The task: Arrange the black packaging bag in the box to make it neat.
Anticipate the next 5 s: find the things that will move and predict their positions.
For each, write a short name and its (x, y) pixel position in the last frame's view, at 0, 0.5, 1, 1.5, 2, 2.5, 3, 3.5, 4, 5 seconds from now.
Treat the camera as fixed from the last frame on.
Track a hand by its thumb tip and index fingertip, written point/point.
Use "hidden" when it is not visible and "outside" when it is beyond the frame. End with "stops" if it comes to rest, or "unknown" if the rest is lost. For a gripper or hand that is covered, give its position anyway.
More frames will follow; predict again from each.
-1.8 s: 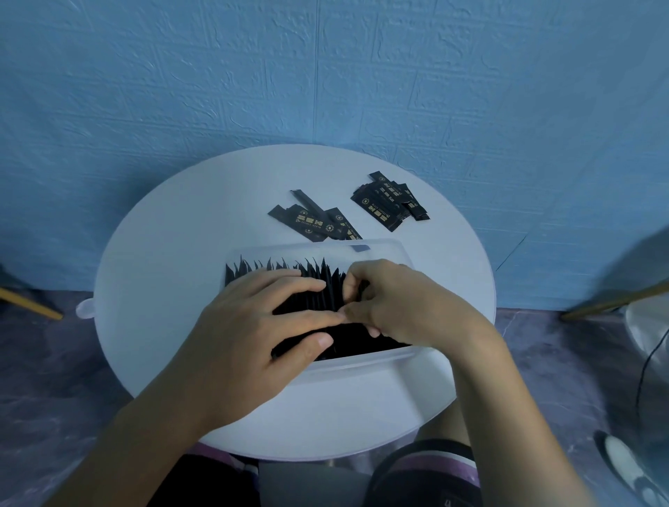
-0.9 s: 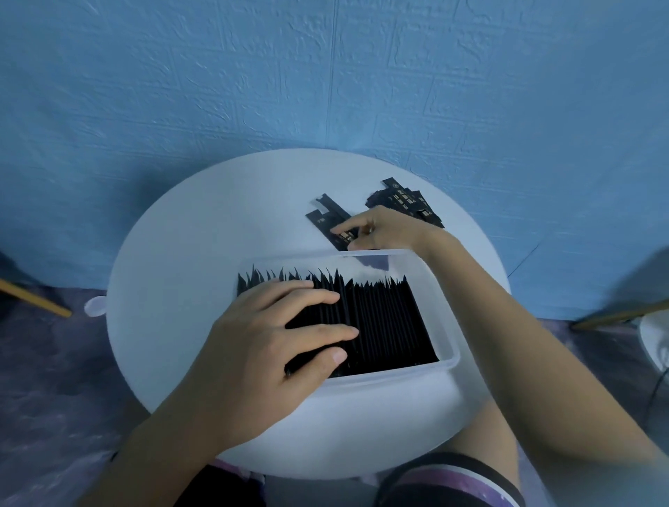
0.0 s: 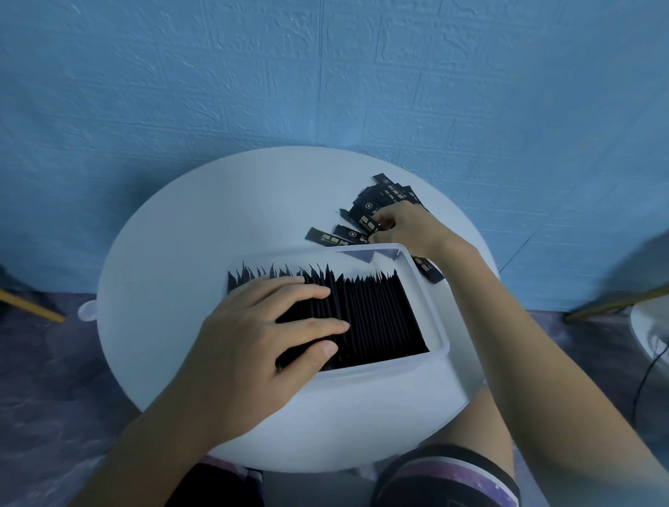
bunch of black sachets: (364, 221) (392, 179) (346, 284) (351, 294) (355, 313) (355, 314) (354, 312) hidden hidden hidden
bunch of black sachets: (422, 264) (422, 264) (422, 264) (422, 264) (422, 264) (422, 264) (422, 264) (422, 264) (414, 262) (383, 248)
right hand: (370, 239)/(373, 233) (378, 195)/(400, 192) (336, 292)/(341, 264) (333, 295)/(339, 257) (351, 300)/(353, 294) (355, 299)/(365, 315) (352, 306)/(355, 313) (376, 268)/(376, 280) (417, 263)/(417, 251) (376, 255)/(383, 251)

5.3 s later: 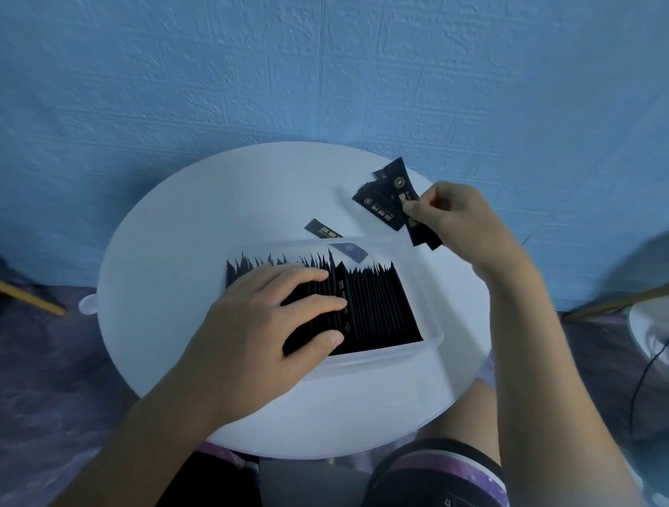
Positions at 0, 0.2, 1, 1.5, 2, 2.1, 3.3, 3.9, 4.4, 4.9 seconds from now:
bunch of black sachets: (410, 204) (368, 271) (348, 284) (370, 285) (352, 280) (347, 281) (359, 294) hidden hidden hidden
black sachet with gold print: (336, 240) (336, 240) (336, 240) (336, 240) (336, 240) (336, 240) (336, 240) (336, 239) (374, 208) (379, 222)
left hand: (332, 329)/(337, 304) (331, 328)/(334, 304) (330, 330)/(335, 306) (331, 328)/(342, 304) (330, 327)/(343, 311) (326, 322)/(343, 312) (331, 321)/(361, 307) (335, 330)/(359, 317) stops
right hand: (404, 204)/(419, 214) (362, 265)/(370, 252) (345, 287)/(346, 259) (373, 271)/(370, 248) (350, 278)/(354, 264) (348, 277)/(353, 272) (363, 287)/(360, 300) (332, 238)/(339, 232) (375, 209)/(385, 209) (380, 227)/(383, 215)

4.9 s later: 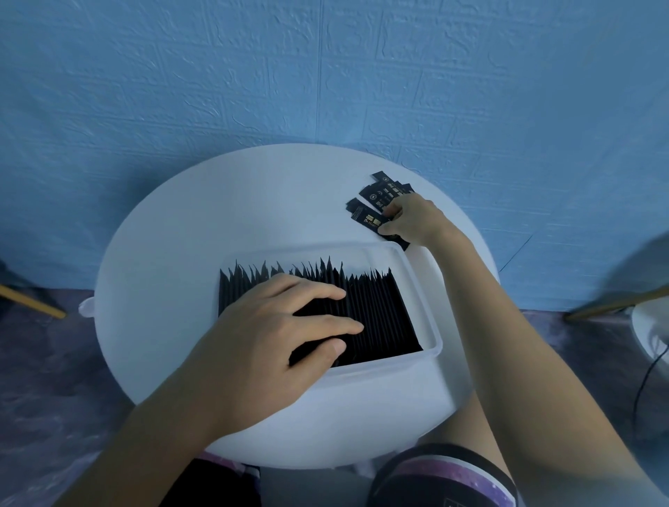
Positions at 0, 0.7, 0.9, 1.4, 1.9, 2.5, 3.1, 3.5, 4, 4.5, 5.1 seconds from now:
black sachet with gold print: (379, 226) (386, 268) (358, 292) (354, 295) (360, 301) hidden hidden hidden hidden hidden hidden
bunch of black sachets: (379, 197) (379, 197) (379, 197) (379, 197) (379, 197) (379, 197) (379, 197) (377, 195) (360, 226) (360, 227) (402, 319)
bunch of black sachets: (390, 185) (390, 185) (390, 185) (390, 185) (390, 185) (390, 185) (390, 185) (389, 184) (363, 207) (371, 212) (371, 212)
left hand: (338, 336)/(360, 324) (339, 336)/(358, 325) (338, 336)/(357, 325) (341, 337)/(361, 319) (342, 338)/(364, 318) (356, 362)/(359, 321) (357, 348)/(364, 318) (356, 342)/(366, 316) (358, 345)/(367, 318) (355, 347)/(367, 321) (352, 344)/(365, 321)
right hand: (381, 230)/(383, 217) (373, 266)/(384, 255) (353, 298)/(357, 272) (354, 297)/(350, 259) (368, 299)/(357, 266) (371, 261)/(360, 261) (380, 237)/(379, 224) (385, 201)/(394, 181) (372, 227)/(366, 213) (375, 240)/(375, 233) (379, 308)/(373, 269)

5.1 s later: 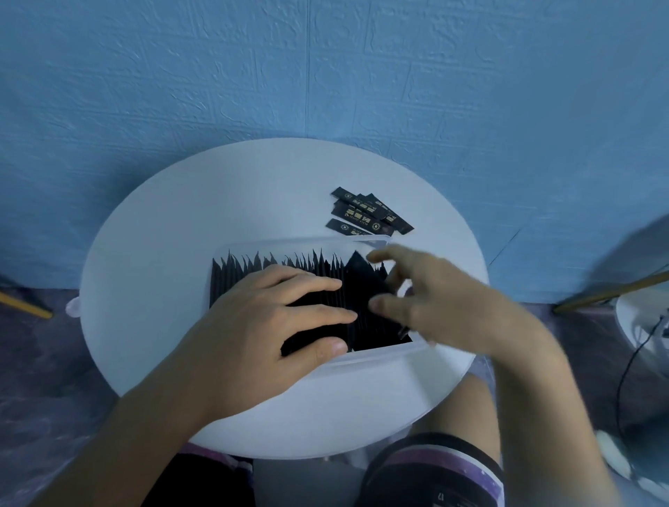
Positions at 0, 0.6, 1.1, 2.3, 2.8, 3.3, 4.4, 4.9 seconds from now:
bunch of black sachets: (368, 287) (367, 313) (373, 313) (373, 314) (363, 307) (360, 309) hidden hidden
right hand: (367, 299)/(362, 261) (352, 290)/(343, 268) (356, 286)/(346, 278) (358, 287)/(357, 281) (374, 271)/(359, 245) (355, 289)/(344, 271) (363, 240)/(363, 246) (367, 223)/(362, 209)

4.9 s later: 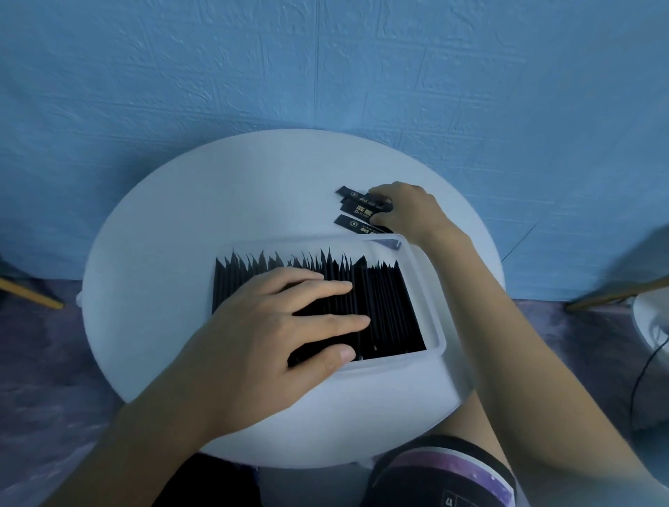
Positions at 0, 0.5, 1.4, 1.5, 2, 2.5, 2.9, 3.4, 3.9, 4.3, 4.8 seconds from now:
bunch of black sachets: (362, 200) (371, 201) (372, 283) (373, 284) (369, 287) (371, 290) (373, 293) (382, 291) (384, 289) (371, 296) (371, 298)
right hand: (378, 219)/(372, 204) (381, 205)/(376, 204) (367, 280)/(377, 284) (369, 283)/(375, 283) (365, 288)/(371, 274) (357, 287)/(372, 282) (372, 277)/(380, 299) (382, 279)/(399, 312) (392, 275)/(413, 305) (375, 281)/(391, 308) (388, 289)/(387, 309)

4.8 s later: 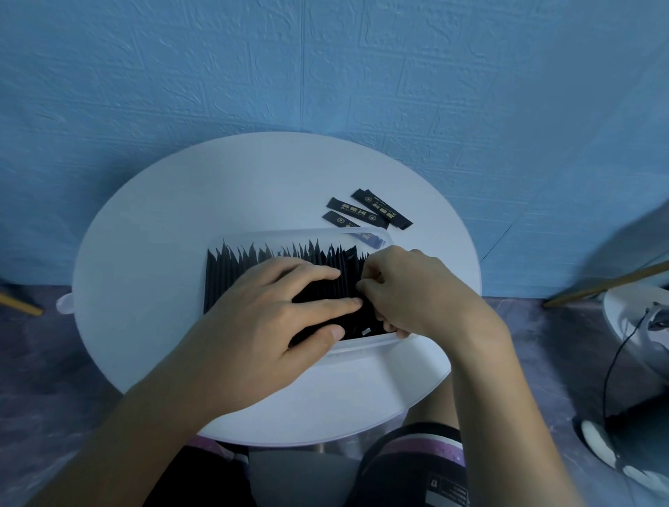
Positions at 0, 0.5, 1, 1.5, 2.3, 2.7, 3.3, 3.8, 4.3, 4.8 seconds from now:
pair of black sachets: (353, 216) (353, 216) (353, 216) (348, 218) (363, 274) (357, 264) (348, 266) (348, 272) (350, 265) (360, 277)
pair of black sachets: (383, 209) (383, 209) (383, 209) (373, 189) (387, 207) stops
right hand: (371, 277)/(371, 296) (364, 274)/(364, 293) (360, 244)/(369, 252) (358, 221)/(354, 208) (355, 268)/(362, 265) (356, 262)/(362, 267) (349, 261)/(356, 266) (362, 266)/(361, 282) (361, 256)/(364, 275) (375, 271)/(386, 296)

